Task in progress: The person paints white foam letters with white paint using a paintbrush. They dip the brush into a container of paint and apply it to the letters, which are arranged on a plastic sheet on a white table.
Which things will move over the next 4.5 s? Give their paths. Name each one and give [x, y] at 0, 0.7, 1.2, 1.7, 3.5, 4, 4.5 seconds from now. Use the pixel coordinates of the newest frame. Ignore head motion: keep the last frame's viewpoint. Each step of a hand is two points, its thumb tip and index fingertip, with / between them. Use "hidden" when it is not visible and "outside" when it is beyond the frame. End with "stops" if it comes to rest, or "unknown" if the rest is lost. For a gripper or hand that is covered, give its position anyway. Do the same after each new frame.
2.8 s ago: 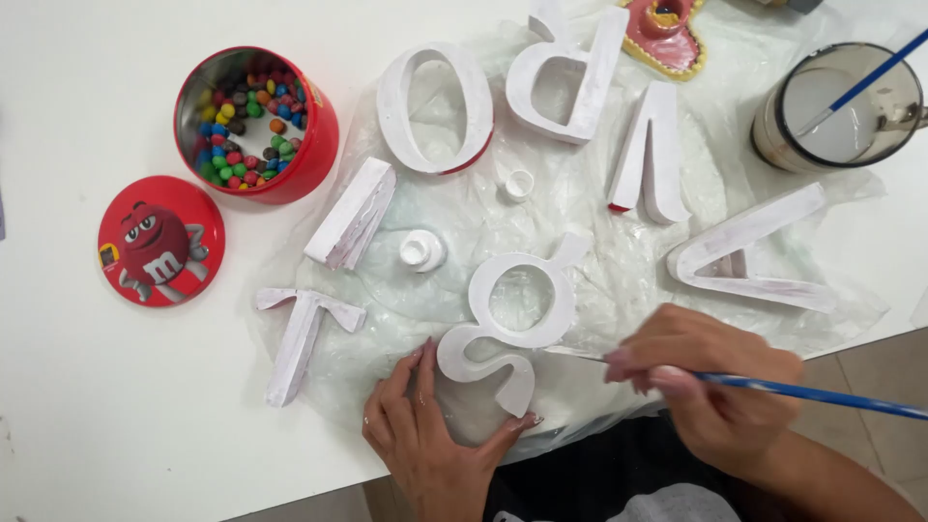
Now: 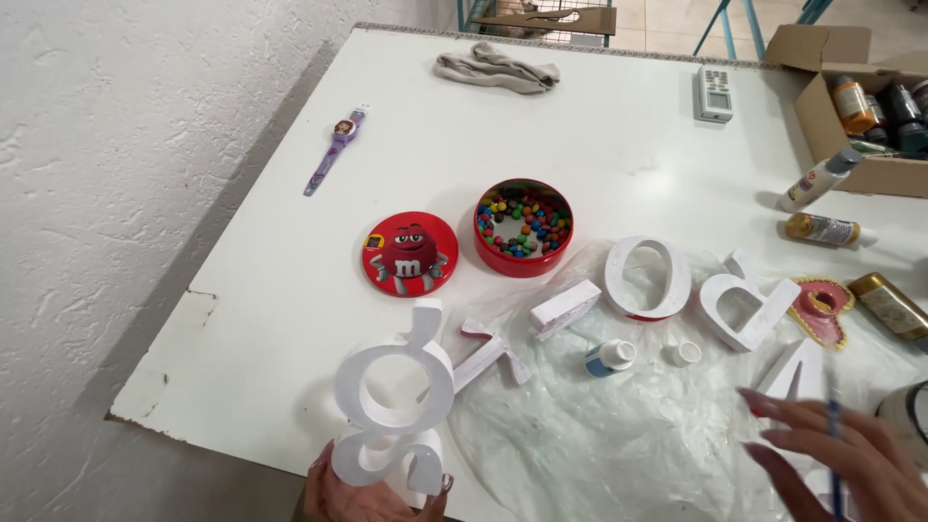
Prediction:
white foam letter g: [394, 406] [360, 430] [374, 418] [386, 406] [489, 343] stops
white foam letter T: [483, 360] [450, 378] [593, 482] [607, 488] stops
white foam letter V: [566, 309] [566, 309] [566, 309] [558, 325] hidden hidden outside
blue paint-stained paintbrush: [835, 442] [472, 389] [613, 480] [596, 319] hidden hidden hidden
left hand: [449, 481]/[330, 449] [345, 476]/[315, 459] unknown
right hand: [742, 443]/[769, 425] [467, 370]/[454, 378] [605, 511]/[622, 504] [567, 337]/[562, 320] unknown

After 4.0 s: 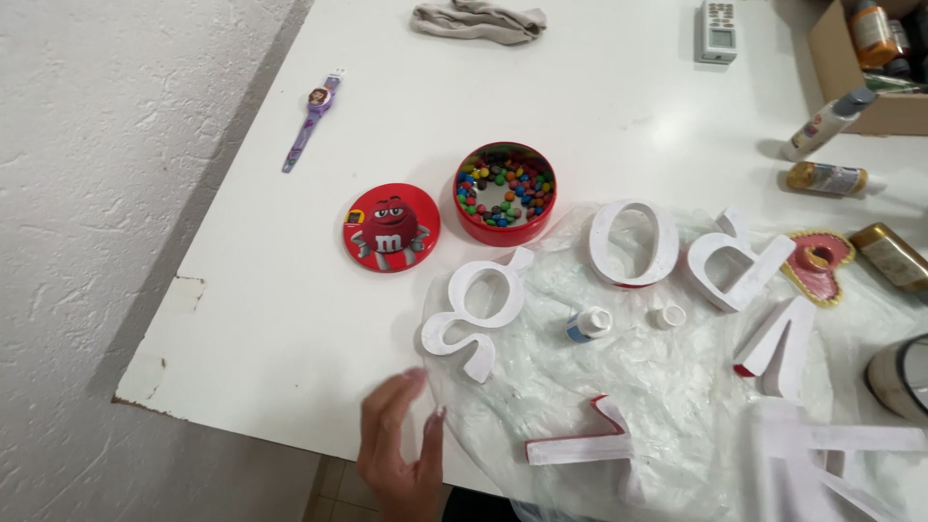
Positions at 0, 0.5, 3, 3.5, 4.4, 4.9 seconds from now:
white foam letter T: [589, 448] [589, 448] [475, 336] [558, 237] [558, 223] [558, 223]
white foam letter V: hidden [703, 481] hidden hidden [688, 501] [646, 457]
blue paint-stained paintbrush: hidden hidden hidden hidden outside [779, 521]
left hand: [436, 405]/[422, 380] [553, 497]/[534, 428] [467, 390]/[444, 382] [519, 233]/[533, 207] outside/[712, 471] [614, 508]/[600, 456]

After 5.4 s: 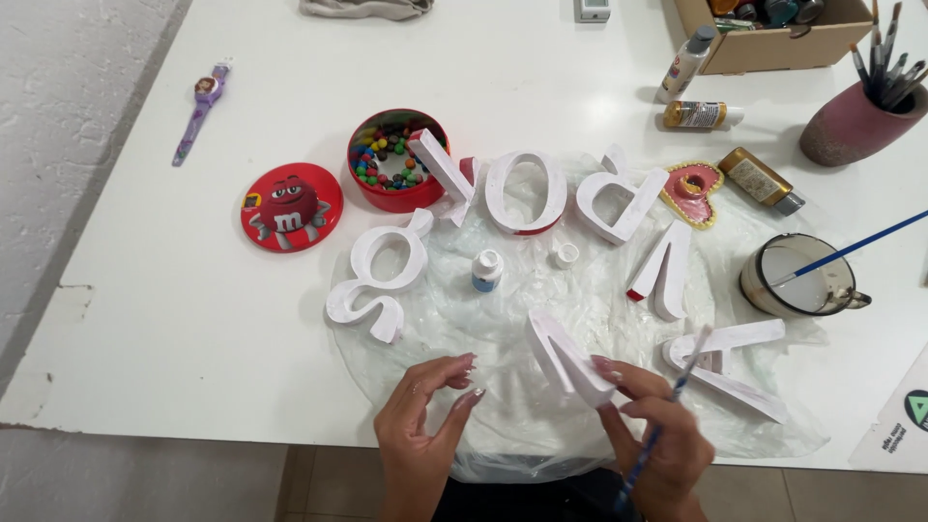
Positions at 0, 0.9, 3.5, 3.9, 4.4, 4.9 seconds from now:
white foam letter V: [570, 360] [531, 366] [545, 372] stops
blue paint-stained paintbrush: [660, 423] [747, 435] [669, 376] [794, 425] [864, 454] [893, 463]
left hand: [481, 390]/[470, 363] [505, 433]/[527, 387] [465, 361]/[484, 384] [470, 378]/[486, 401] [475, 395]/[491, 409] [570, 429]/[487, 361]
right hand: [596, 407]/[631, 412] [684, 472]/[690, 478] [636, 395]/[659, 426] [792, 420]/[743, 398] [844, 480]/[814, 424] [860, 479]/[846, 457]

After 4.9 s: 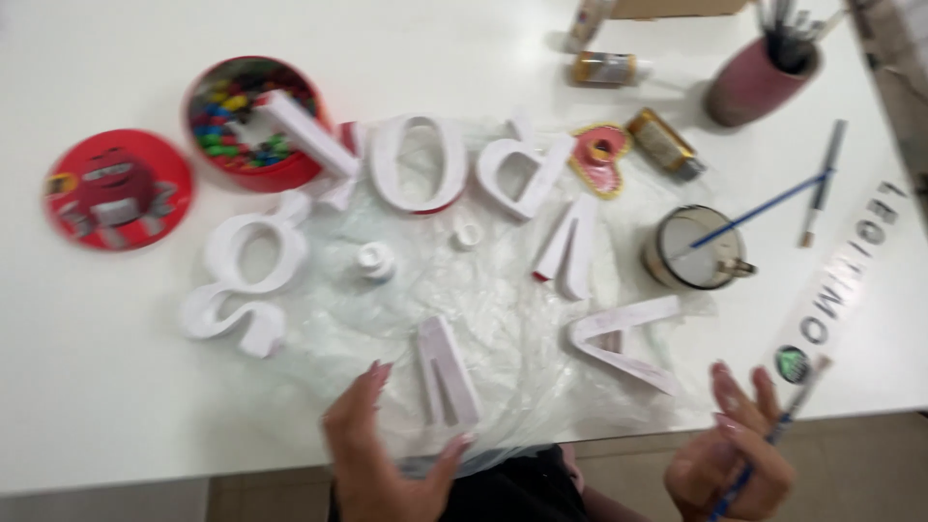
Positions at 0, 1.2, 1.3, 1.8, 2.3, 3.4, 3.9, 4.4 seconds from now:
white foam letter V: [447, 373] [425, 371] [420, 371] [418, 374] [416, 374] [360, 385] stops
white foam letter A: [624, 339] [624, 339] [624, 339] [624, 339] [624, 339] [622, 341] [651, 369] [651, 402]
blue paint-stained paintbrush: [766, 442] [678, 418] [667, 418] [667, 402] [745, 412] [718, 415] [776, 455] [766, 456]
left hand: [471, 435]/[374, 376] [417, 417]/[378, 378] [410, 417]/[376, 379] [409, 414]/[354, 376] [406, 410]/[361, 370] [392, 417]/[318, 369] [425, 437]/[380, 390] [650, 506]/[654, 491]
right hand: [738, 460]/[727, 436] [662, 471]/[622, 437] [649, 487]/[613, 434] [631, 446]/[618, 416] [694, 468]/[689, 416] [655, 411]/[677, 362] [701, 437]/[744, 443] [718, 470]/[741, 465]

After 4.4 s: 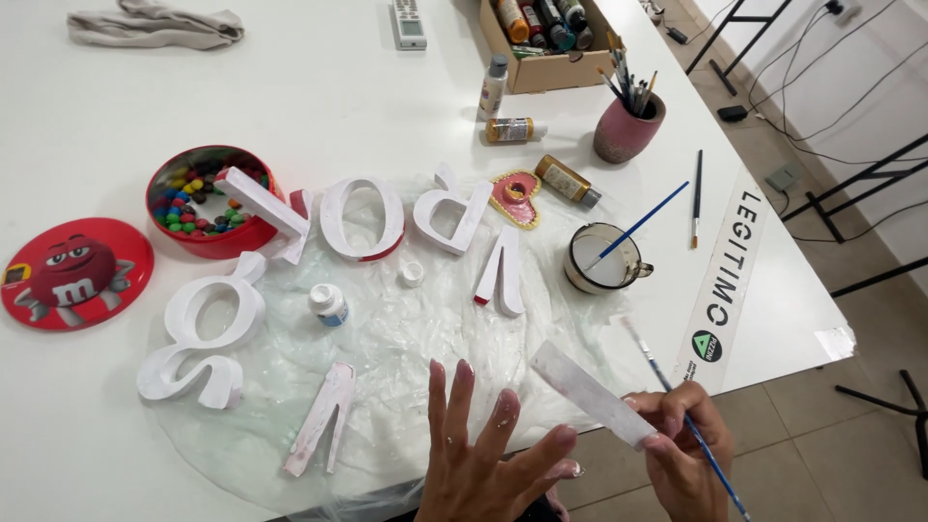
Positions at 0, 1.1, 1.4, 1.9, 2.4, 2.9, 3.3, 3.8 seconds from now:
white foam letter V: [320, 419] [320, 419] [320, 419] [320, 419] [320, 419] [321, 413] [339, 396] [359, 398]
white foam letter A: [592, 394] [557, 375] [554, 384] [556, 364] [563, 330] [564, 345] stops
blue paint-stained paintbrush: [684, 416] [678, 434] [684, 431] [681, 415] [653, 361] [611, 357] [575, 353] [512, 347]
left hand: [586, 466]/[569, 433] [543, 452]/[520, 379] [546, 450]/[525, 361] [507, 463]/[473, 386] [346, 464]/[272, 457] [334, 455]/[259, 441] [307, 449]/[286, 415] [352, 455]/[297, 414]
right hand: [649, 437]/[670, 431] [598, 426]/[644, 445] [602, 437]/[656, 450] [605, 404]/[642, 420] [593, 367]/[618, 367] [620, 387]/[635, 370] [634, 406]/[625, 382] [496, 357]/[493, 311]

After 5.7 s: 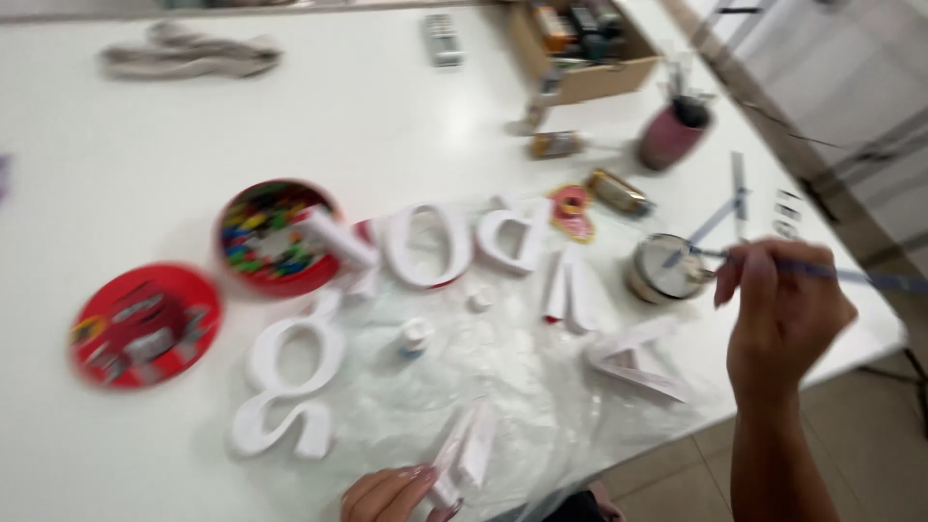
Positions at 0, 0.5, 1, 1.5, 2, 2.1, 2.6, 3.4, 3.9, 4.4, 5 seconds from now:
white foam letter V: [464, 452] [451, 452] [444, 452] [471, 453] [471, 442] [465, 447] [467, 435] [460, 437] stops
blue paint-stained paintbrush: [812, 270] [755, 249] [803, 270] [571, 293] [572, 304] [603, 310] [585, 375] [566, 355] [553, 350] [539, 359] [541, 371]
right hand: [753, 247]/[739, 261] [729, 247]/[712, 254] [776, 255]/[753, 258] [546, 299]/[537, 295] [541, 315]/[536, 301] [562, 314]/[558, 303] [569, 386]/[556, 395] [535, 381]/[526, 388] [525, 375]/[516, 385] [517, 382]/[509, 394] [517, 392]/[511, 405]

